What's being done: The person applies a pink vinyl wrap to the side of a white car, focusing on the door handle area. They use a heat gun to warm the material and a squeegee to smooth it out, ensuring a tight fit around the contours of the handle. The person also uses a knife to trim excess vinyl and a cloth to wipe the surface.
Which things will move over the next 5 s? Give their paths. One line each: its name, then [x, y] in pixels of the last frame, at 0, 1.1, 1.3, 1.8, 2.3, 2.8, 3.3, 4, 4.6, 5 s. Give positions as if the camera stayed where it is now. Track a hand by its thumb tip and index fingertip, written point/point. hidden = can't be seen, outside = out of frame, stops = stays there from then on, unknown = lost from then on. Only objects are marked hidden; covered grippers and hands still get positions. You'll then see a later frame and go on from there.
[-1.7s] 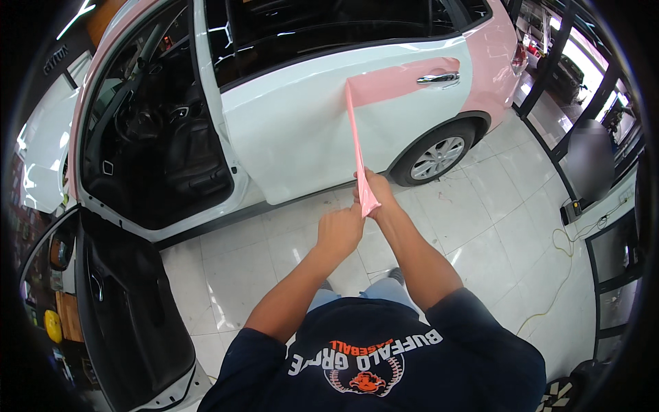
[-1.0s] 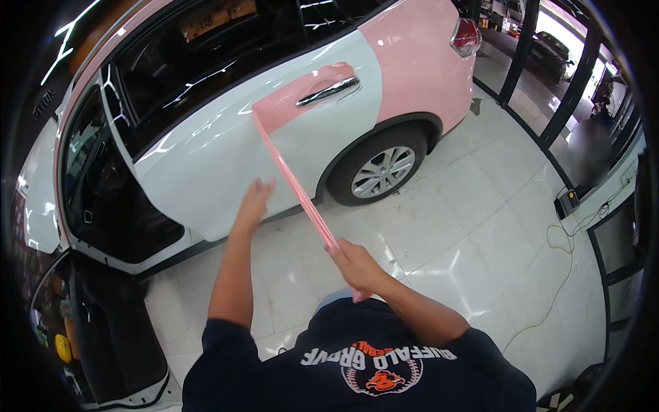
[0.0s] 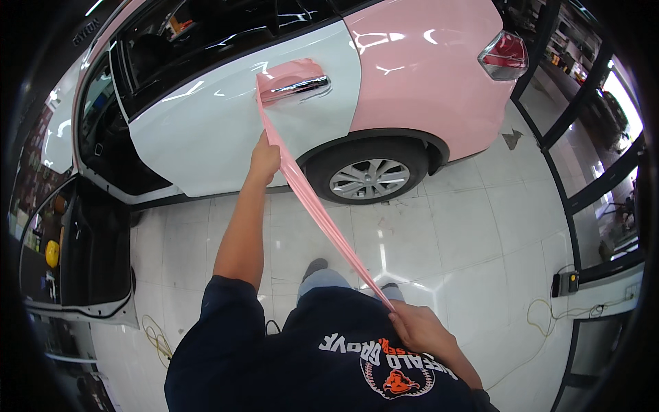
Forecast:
long pink vinyl strip: [314, 206] [321, 124] [352, 123] [464, 123] [321, 238] [222, 237] [181, 253] [88, 238] [43, 239] hidden
left hand: [276, 147]/[274, 127] [340, 161]/[328, 137] [384, 168]/[371, 146] [456, 153]/[439, 126] [336, 241]/[319, 231] [219, 235]/[230, 229] [175, 254]/[180, 250] [119, 285]/[125, 285] [127, 274]/[130, 281] [133, 278]/[137, 281]
right hand: [393, 318]/[389, 304] [309, 120]/[313, 123] [348, 123]/[351, 128] [465, 132]/[455, 127] [325, 237]/[315, 232] [227, 233]/[221, 228] [186, 245]/[184, 242] [93, 235]/[90, 232] [54, 228]/[51, 225] [99, 230]/[100, 231]

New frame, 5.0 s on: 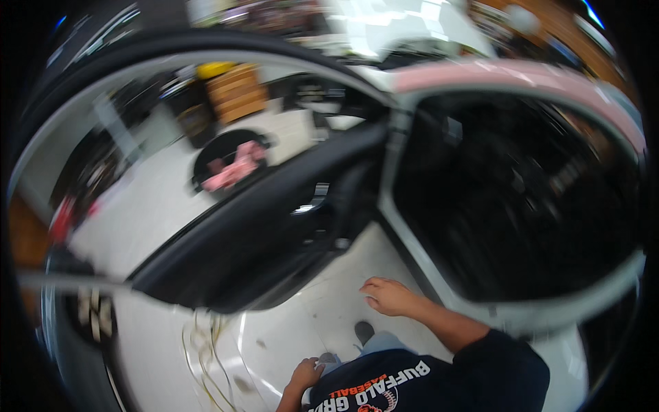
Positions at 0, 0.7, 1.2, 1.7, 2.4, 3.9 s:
left hand: [324, 366]/[317, 360] [437, 394]/[439, 386] outside unknown
right hand: [369, 297]/[364, 291] outside unknown

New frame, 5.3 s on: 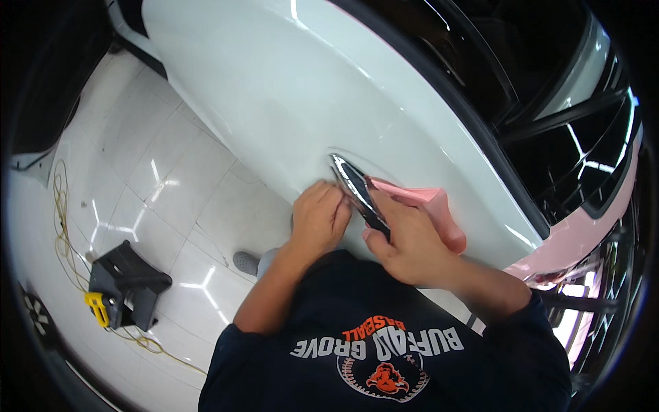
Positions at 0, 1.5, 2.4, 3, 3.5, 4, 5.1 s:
small pink vinyl patch: [430, 208] [430, 208] [419, 215] [402, 227] stops
white rear car door with chrome handle: [345, 98] [372, 107] [360, 123] [353, 136] [356, 138] [358, 144] [350, 130]
left hand: [341, 197]/[339, 199] [342, 237]/[334, 240] [349, 232]/[366, 197] [357, 236]/[360, 221] [365, 237]/[364, 227] [364, 243]/[368, 224] [350, 260]/[355, 236]
right hand: [369, 233]/[369, 205] [381, 253]/[384, 198] [369, 308]/[359, 288] [366, 318]/[363, 304] [373, 310]/[375, 300] [378, 310]/[382, 301] [359, 252]/[352, 209]

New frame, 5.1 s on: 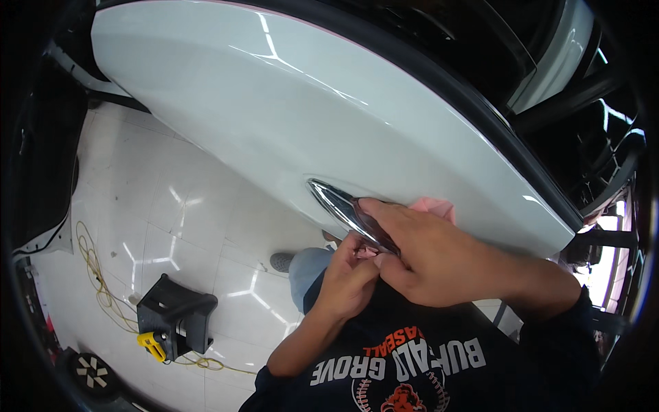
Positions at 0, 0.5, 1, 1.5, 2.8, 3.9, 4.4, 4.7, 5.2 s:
small pink vinyl patch: [427, 211] [424, 213] [432, 228] [436, 250] [439, 260] [421, 268] [441, 252] [429, 242] [407, 226]
white rear car door with chrome handle: [345, 113] [346, 115] [339, 111] [331, 114] [335, 120] [343, 137] [332, 120] [302, 120] [293, 130]
left hand: [379, 259]/[381, 230] [375, 265]/[377, 235] [374, 273]/[378, 242] [368, 282]/[378, 256] [360, 290]/[373, 280] [345, 291]/[363, 280] [360, 290]/[378, 266] [388, 293]/[404, 262] [359, 264]/[374, 245]
right hand: [385, 255]/[368, 206] [377, 256]/[360, 212] [376, 264]/[364, 220] [362, 274]/[351, 223] [373, 278]/[361, 233] [345, 285]/[354, 243] [362, 282]/[361, 229] [373, 270]/[373, 222] [388, 269]/[379, 212]

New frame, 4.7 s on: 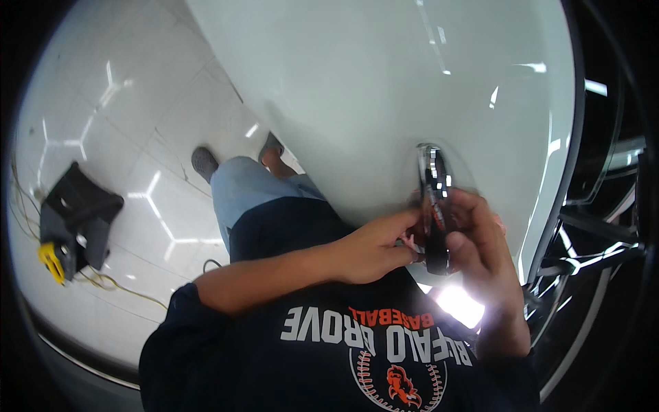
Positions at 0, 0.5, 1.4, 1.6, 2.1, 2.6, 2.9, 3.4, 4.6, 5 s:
small pink vinyl patch: [443, 223] [435, 203] [435, 228] [431, 241] [431, 241] [431, 241] [431, 241] [431, 241] [433, 210] [416, 206]
white rear car door with chrome handle: [443, 72] [409, 70] [448, 130] [429, 150] [416, 175] [430, 157] [422, 145] [447, 140] [463, 94] [456, 86]
left hand: [419, 259]/[434, 234] [405, 225]/[414, 209] [376, 205]/[386, 191] [361, 204]/[367, 190] [273, 171]/[279, 152] [378, 217]/[409, 211] [361, 236]/[356, 216] [360, 254]/[368, 234] [431, 140]/[422, 175] [336, 135]/[360, 142]
right hand: [450, 239]/[451, 196] [450, 240]/[454, 190] [407, 281]/[433, 237] [400, 289]/[422, 247] [400, 287]/[408, 262] [389, 287]/[403, 268] [388, 282]/[402, 263] [391, 296]/[418, 276] [365, 225]/[394, 187] [345, 238]/[377, 190]

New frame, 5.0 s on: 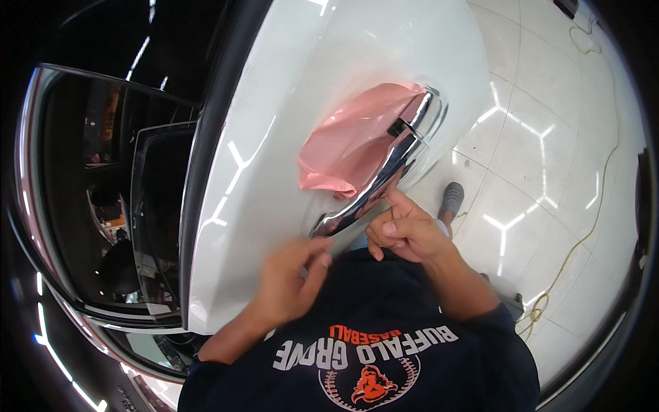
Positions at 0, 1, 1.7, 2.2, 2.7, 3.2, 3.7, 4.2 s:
small pink vinyl patch: [355, 139] [343, 103] [282, 61] [283, 38] [285, 71] [290, 67] hidden hidden
white rear car door with chrome handle: [263, 165] [278, 164] [250, 134] [283, 124] [283, 124] [283, 124] [283, 124] hidden
left hand: [327, 260]/[329, 237] [378, 191]/[356, 152] [322, 107]/[310, 76] [242, 56]/[254, 56] [213, 85]/[226, 78] [390, 253]/[380, 234] [356, 380]/[351, 374] [382, 407]/[383, 403]
right hand: [384, 227]/[359, 186] [377, 169]/[355, 148] [324, 156]/[303, 132] [290, 138]/[271, 117] [279, 155]/[266, 149] [337, 175]/[329, 173] [314, 361]/[314, 361] [316, 403]/[318, 400]

